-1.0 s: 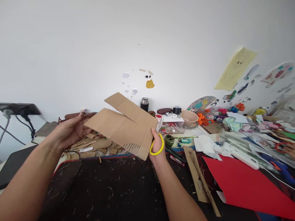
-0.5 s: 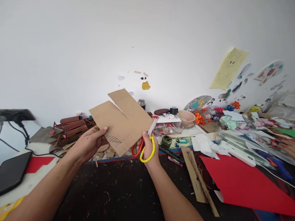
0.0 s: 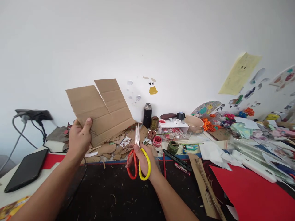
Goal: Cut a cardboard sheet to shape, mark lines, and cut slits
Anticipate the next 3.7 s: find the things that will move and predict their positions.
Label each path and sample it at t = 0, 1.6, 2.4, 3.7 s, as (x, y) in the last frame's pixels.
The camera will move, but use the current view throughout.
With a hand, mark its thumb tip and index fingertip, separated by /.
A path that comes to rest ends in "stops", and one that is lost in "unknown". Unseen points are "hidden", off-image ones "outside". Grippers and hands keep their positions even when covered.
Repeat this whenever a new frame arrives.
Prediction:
brown cardboard sheet: (101, 112) (117, 119) (117, 119) (119, 121)
scissors with yellow and red handles: (138, 153) (132, 162) (133, 161) (131, 163)
left hand: (95, 116)/(93, 116) (105, 119)/(104, 118) (105, 120)/(104, 119) (108, 121)/(107, 120)
right hand: (135, 143)/(128, 148) (120, 156)/(122, 161) (120, 155)/(125, 163) (123, 153)/(127, 167)

